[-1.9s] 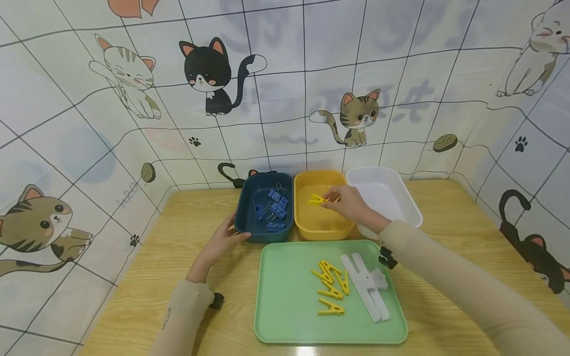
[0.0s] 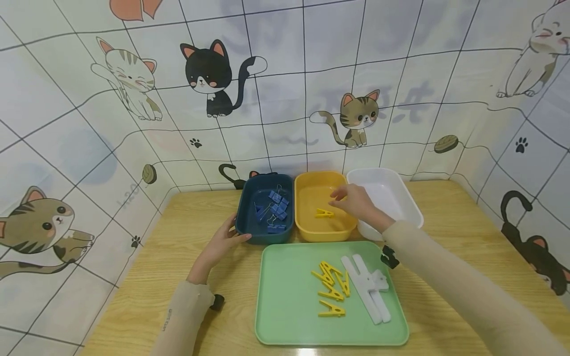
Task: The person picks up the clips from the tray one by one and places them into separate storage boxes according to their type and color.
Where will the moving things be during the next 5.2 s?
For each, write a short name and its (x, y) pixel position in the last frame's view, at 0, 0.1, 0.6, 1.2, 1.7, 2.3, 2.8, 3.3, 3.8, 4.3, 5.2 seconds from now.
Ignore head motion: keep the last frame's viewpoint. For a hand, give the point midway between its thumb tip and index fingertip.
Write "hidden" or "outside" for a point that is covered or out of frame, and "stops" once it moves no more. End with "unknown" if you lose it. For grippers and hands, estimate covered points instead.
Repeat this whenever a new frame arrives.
yellow clothespin: (344, 283) (344, 283) (344, 283) (344, 283) (344, 283) (344, 283) (344, 283) (344, 282) (344, 280) (345, 275) (344, 255)
right hand: (334, 200) (335, 201) (338, 212) (343, 232) (345, 249) (348, 272) (349, 283) (347, 286) (349, 284) (351, 277) (349, 258)

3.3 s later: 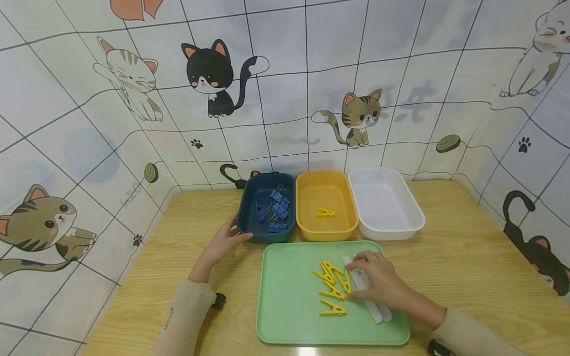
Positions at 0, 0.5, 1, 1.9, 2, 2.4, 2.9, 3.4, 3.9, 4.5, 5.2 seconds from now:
yellow clothespin: (345, 282) (346, 280) (346, 275) (345, 255) (345, 253) (344, 242) (343, 231) (343, 221) (343, 216) (342, 211) (340, 203)
right hand: (348, 286) (350, 284) (352, 277) (351, 258) (351, 255) (350, 245) (349, 232) (348, 224) (349, 218) (348, 211) (346, 204)

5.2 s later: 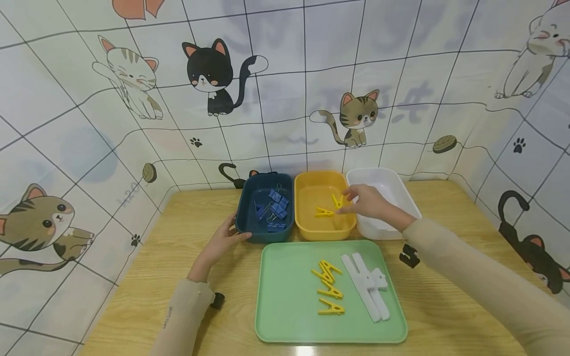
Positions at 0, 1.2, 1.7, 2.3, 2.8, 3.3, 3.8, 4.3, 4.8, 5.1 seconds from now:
yellow clothespin: (338, 202) (332, 195) (339, 222) stops
right hand: (344, 203) (337, 195) (338, 196) (340, 203) (342, 215) (342, 227) (340, 238) (338, 249) (335, 262) (335, 267)

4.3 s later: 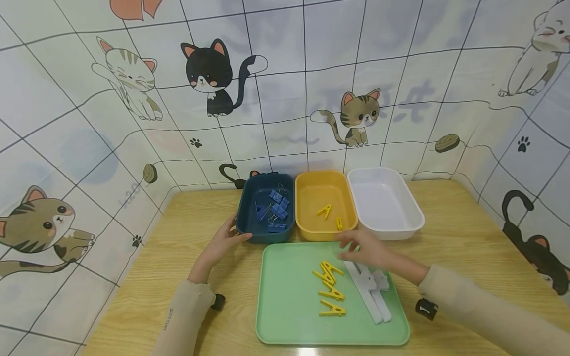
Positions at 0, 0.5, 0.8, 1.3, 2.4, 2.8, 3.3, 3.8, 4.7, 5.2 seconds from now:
yellow clothespin: (330, 269) (330, 269) (330, 269) (330, 268) (332, 261) (334, 256) (334, 244) (334, 233) (335, 213) (335, 206)
right hand: (339, 250) (336, 263) (336, 268) (336, 270) (338, 260) (339, 255) (341, 243) (341, 231) (342, 211) (340, 205)

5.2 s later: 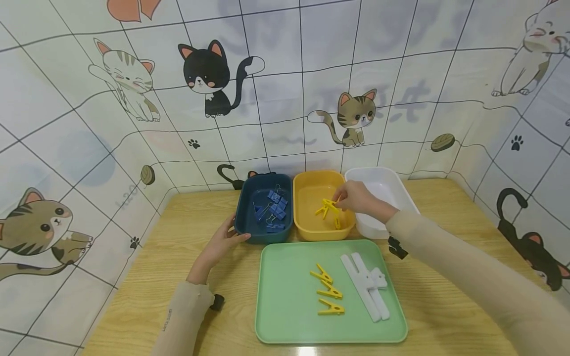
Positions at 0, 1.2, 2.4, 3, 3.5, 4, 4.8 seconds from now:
yellow clothespin: (332, 205) (308, 215) stops
right hand: (338, 205) (333, 196) (336, 213) (334, 231) (328, 250) (326, 265) (324, 271)

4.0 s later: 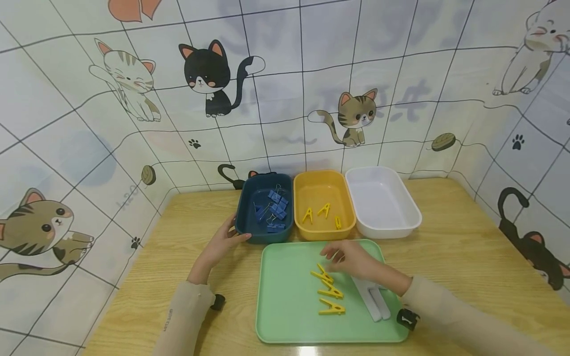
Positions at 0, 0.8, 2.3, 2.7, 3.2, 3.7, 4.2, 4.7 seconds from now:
yellow clothespin: (322, 274) (321, 269) (321, 252) (321, 244) (325, 229) (326, 217) (327, 207) (327, 202)
right hand: (327, 265) (325, 271) (322, 255) (324, 247) (329, 233) (330, 220) (332, 210) (333, 203)

